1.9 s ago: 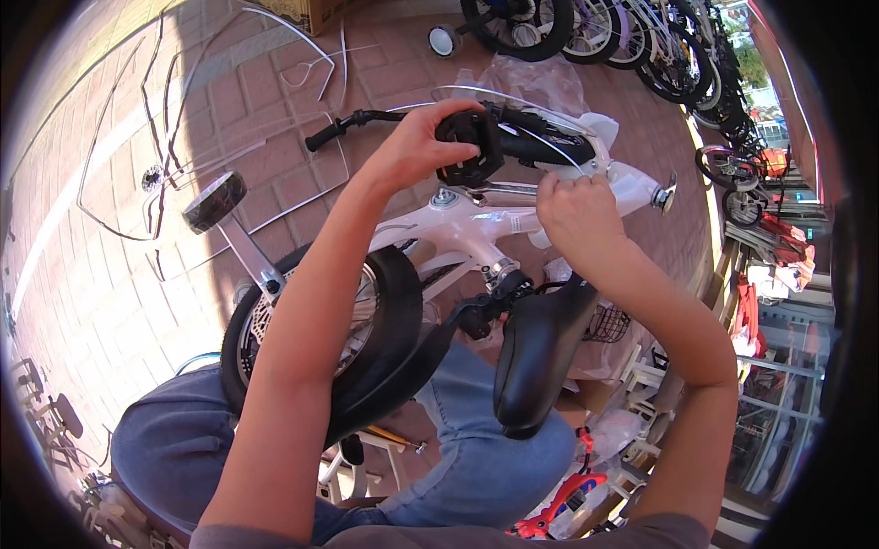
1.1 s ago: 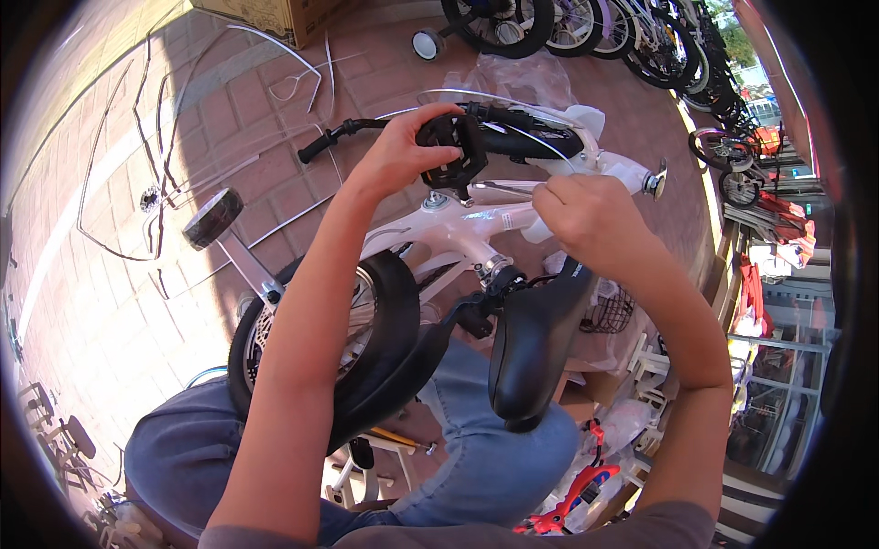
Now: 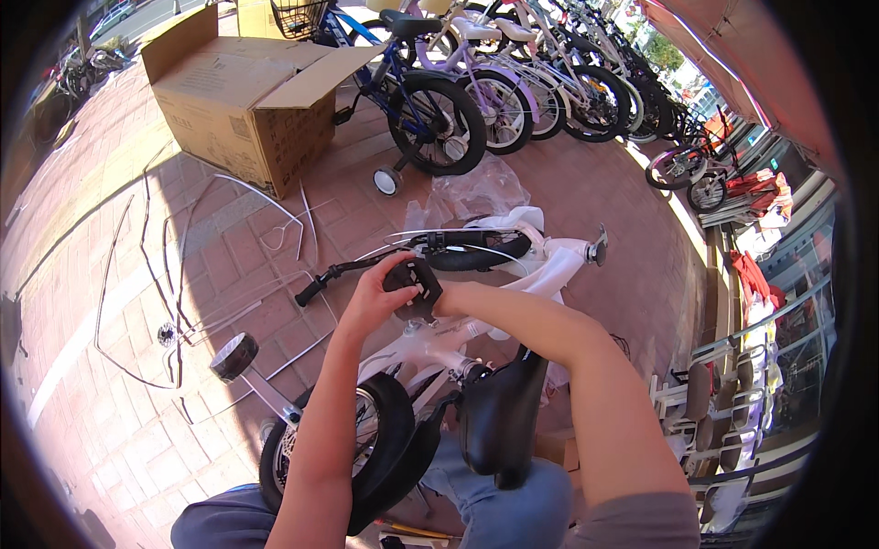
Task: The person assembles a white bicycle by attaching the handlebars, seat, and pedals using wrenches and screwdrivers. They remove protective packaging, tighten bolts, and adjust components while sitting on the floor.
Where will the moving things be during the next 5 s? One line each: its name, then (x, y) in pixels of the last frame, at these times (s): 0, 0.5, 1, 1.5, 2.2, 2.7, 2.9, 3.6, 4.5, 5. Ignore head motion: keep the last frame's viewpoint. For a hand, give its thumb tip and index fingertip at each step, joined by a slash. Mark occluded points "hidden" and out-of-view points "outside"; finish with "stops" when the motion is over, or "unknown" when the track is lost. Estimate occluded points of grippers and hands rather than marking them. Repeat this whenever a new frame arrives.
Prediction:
black pedal with orange reflector: (412, 287) (408, 294) (404, 293) (404, 292) (391, 294) (409, 295) (408, 294) (409, 295) (402, 298) (404, 309)
silver open-end wrench: (453, 301) (476, 284) (435, 322) (432, 320) (439, 323) (445, 326) (443, 325) hidden (453, 317) (430, 316)
left hand: (419, 292)/(417, 255) (423, 289)/(423, 253) (420, 288)/(419, 252) (420, 291)/(419, 256) (413, 292)/(411, 257) (424, 290)/(425, 256) (425, 290)/(424, 255) (429, 294)/(428, 259) (422, 287)/(421, 257) (425, 306)/(429, 292)
right hand: (416, 312)/(401, 310) (515, 302)/(507, 292) (469, 355)/(466, 342) (455, 365)/(453, 353) (431, 297)/(429, 289) (484, 350)/(480, 340) (478, 352)/(475, 341) (417, 307)/(404, 300) (484, 327)/(487, 319) (428, 306)/(424, 302)

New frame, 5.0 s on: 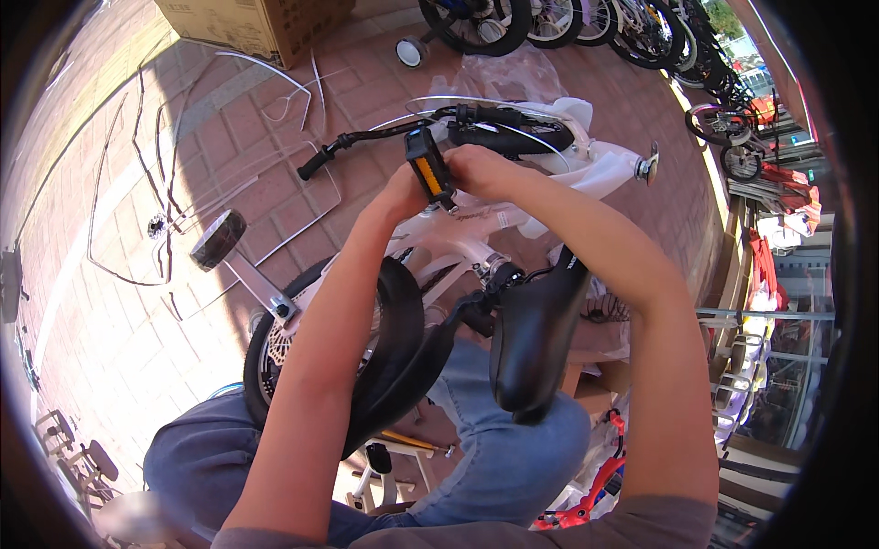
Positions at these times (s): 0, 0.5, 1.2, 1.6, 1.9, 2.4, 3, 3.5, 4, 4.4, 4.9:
silver open-end wrench: (448, 196) (451, 201) (458, 211) (446, 190) (434, 196) (411, 209) (442, 214) (446, 192) (398, 201) (408, 218) (441, 213)
left hand: (443, 183)/(449, 169) (400, 198)/(406, 181) (462, 215)/(464, 228) (401, 198)/(409, 185) (427, 199)/(437, 180) (387, 223)/(376, 216) (444, 230)/(446, 239) (386, 202)/(394, 186) (393, 205)/(374, 204) (393, 231)/(370, 237) (432, 225)/(420, 248)
right hand: (447, 183)/(443, 179) (442, 192)/(437, 177) (478, 246)/(482, 236) (478, 183)/(475, 177) (430, 197)/(429, 186) (449, 190)/(451, 184) (468, 267)/(462, 252) (468, 178)/(468, 176) (438, 196)/(438, 185) (453, 221)/(464, 212) (464, 258)/(462, 248)

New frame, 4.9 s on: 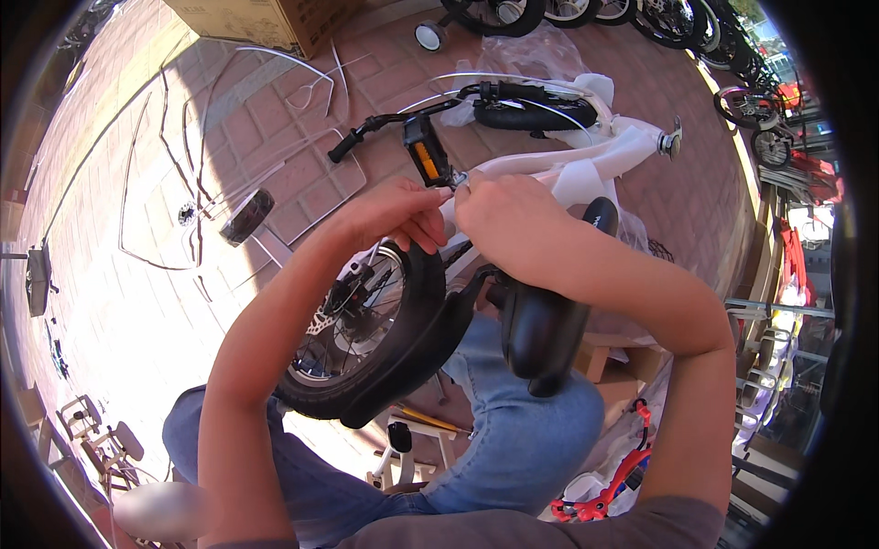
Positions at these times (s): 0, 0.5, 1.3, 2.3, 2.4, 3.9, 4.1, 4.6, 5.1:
black pedal with orange reflector: (426, 151) (426, 146) (382, 158) (375, 160) (375, 158) (382, 157) (378, 156) stops
silver open-end wrench: (456, 185) (469, 185) (436, 164) (439, 182) (442, 178) (445, 174) (447, 166) (445, 189) (431, 177)
left hand: (448, 199)/(439, 223) (447, 140)/(423, 113) (400, 164)/(389, 137) (400, 160)/(387, 133) (401, 161)/(388, 134) (402, 162)/(389, 135) (401, 161)/(388, 135) (396, 158)/(382, 133) (395, 158)/(381, 134)
right hand: (480, 230)/(478, 220) (515, 207)/(508, 201) (443, 156)/(441, 154) (467, 161)/(462, 153) (466, 158)/(462, 151) (454, 162)/(443, 160) (469, 150)/(464, 150) (472, 189)/(480, 179) (473, 173)/(463, 168)

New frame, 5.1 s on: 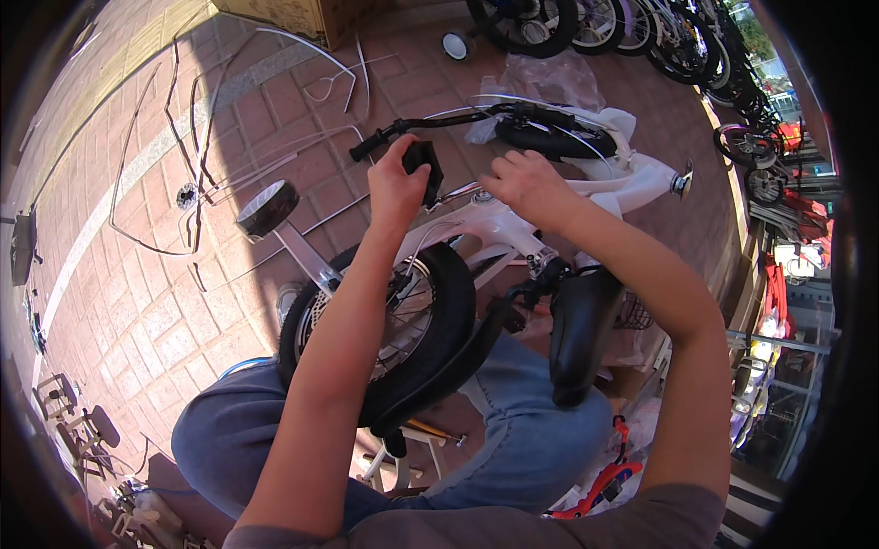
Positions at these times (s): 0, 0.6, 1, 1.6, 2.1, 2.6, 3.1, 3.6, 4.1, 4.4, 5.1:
white child's bicycle: (497, 228) (497, 228) (497, 228) (497, 228) (497, 228) (497, 228) (497, 228) (497, 228) (497, 228) (556, 248) (495, 212)
black pedal with orange reflector: (423, 170) (427, 171) (426, 172) (421, 170) (423, 170) (431, 169) (421, 171) (427, 169) (448, 179) (479, 192) (479, 192)
silver open-end wrench: (461, 191) (461, 189) (458, 192) (468, 175) (452, 206) (460, 204) (441, 202) (454, 190) (690, 265) (564, 358) (506, 261)
left hand: (426, 167)/(414, 141) (428, 168)/(416, 140) (426, 170)/(415, 143) (425, 168)/(413, 140) (427, 168)/(415, 141) (433, 169)/(423, 141) (422, 167)/(411, 139) (426, 167)/(415, 140) (488, 155)/(457, 105) (586, 340)/(601, 293) (495, 180)/(484, 131)
right hand: (503, 192)/(494, 185) (487, 178)/(480, 173) (476, 175)/(474, 170) (484, 173)/(491, 162) (489, 224)/(484, 212) (471, 232)/(488, 213) (479, 217)/(475, 211) (488, 194)/(484, 193) (659, 271)/(649, 262) (549, 371)/(543, 372) (510, 293)/(528, 264)

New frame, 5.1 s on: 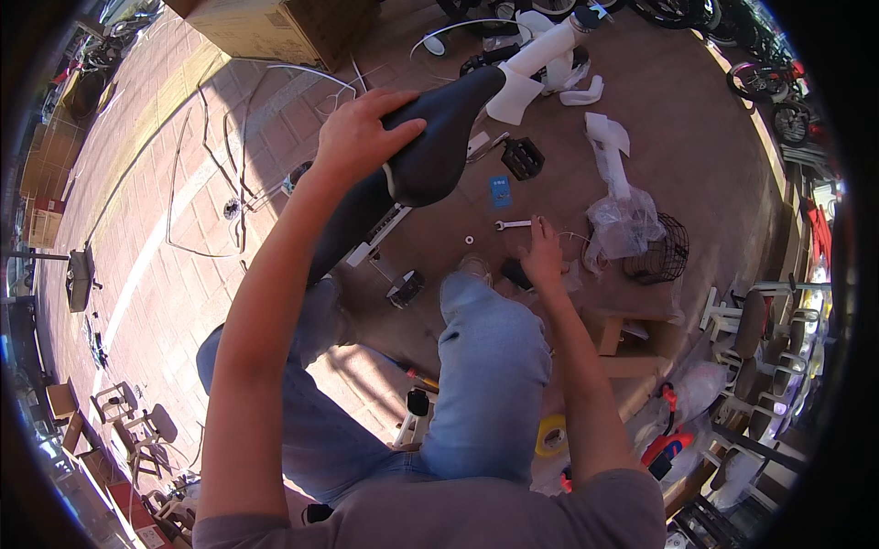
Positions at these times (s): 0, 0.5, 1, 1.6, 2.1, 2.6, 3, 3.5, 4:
white child's bicycle: (439, 154) (462, 146) (472, 154) (431, 132) (419, 133) stops
black pedal with orange reflector: (522, 158) hidden hidden (454, 197) (458, 198) stops
left hand: (418, 124)/(411, 95) (514, 180)/(503, 138) (527, 197)/(517, 153) (390, 92)/(390, 72) (368, 89)/(370, 71) (377, 87)/(374, 71) (353, 179)/(350, 169) (376, 212)/(382, 210) (373, 222)/(379, 219)
right hand: (520, 251)/(532, 220) (526, 184)/(548, 158) (500, 208)/(512, 186) (455, 218)/(461, 204) (433, 162)/(427, 152) (422, 179)/(415, 167) (501, 166)/(498, 155) (524, 396)/(522, 393) (588, 271)/(590, 266)

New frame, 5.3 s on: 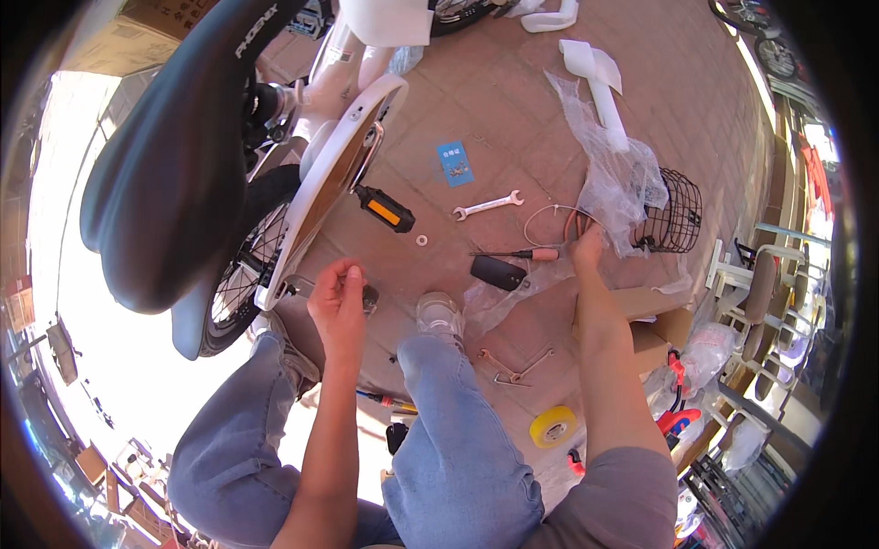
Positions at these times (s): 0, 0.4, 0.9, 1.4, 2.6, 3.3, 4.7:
orange-handled scissors: (578, 226) (576, 270) (528, 301) (334, 271) (330, 177) (294, 231) (291, 231)
left hand: (351, 271)/(353, 263) (311, 240)/(328, 229) (329, 191)/(355, 172) (310, 180)/(340, 154) (352, 180)/(349, 164) (317, 220)/(333, 205) (347, 214)/(328, 182)
right hand: (577, 236)/(589, 227) (578, 272)/(581, 280) (591, 300)/(589, 251) (504, 252)/(438, 172) (428, 120)/(372, 111) (416, 164)/(360, 146) (428, 183)/(368, 144)

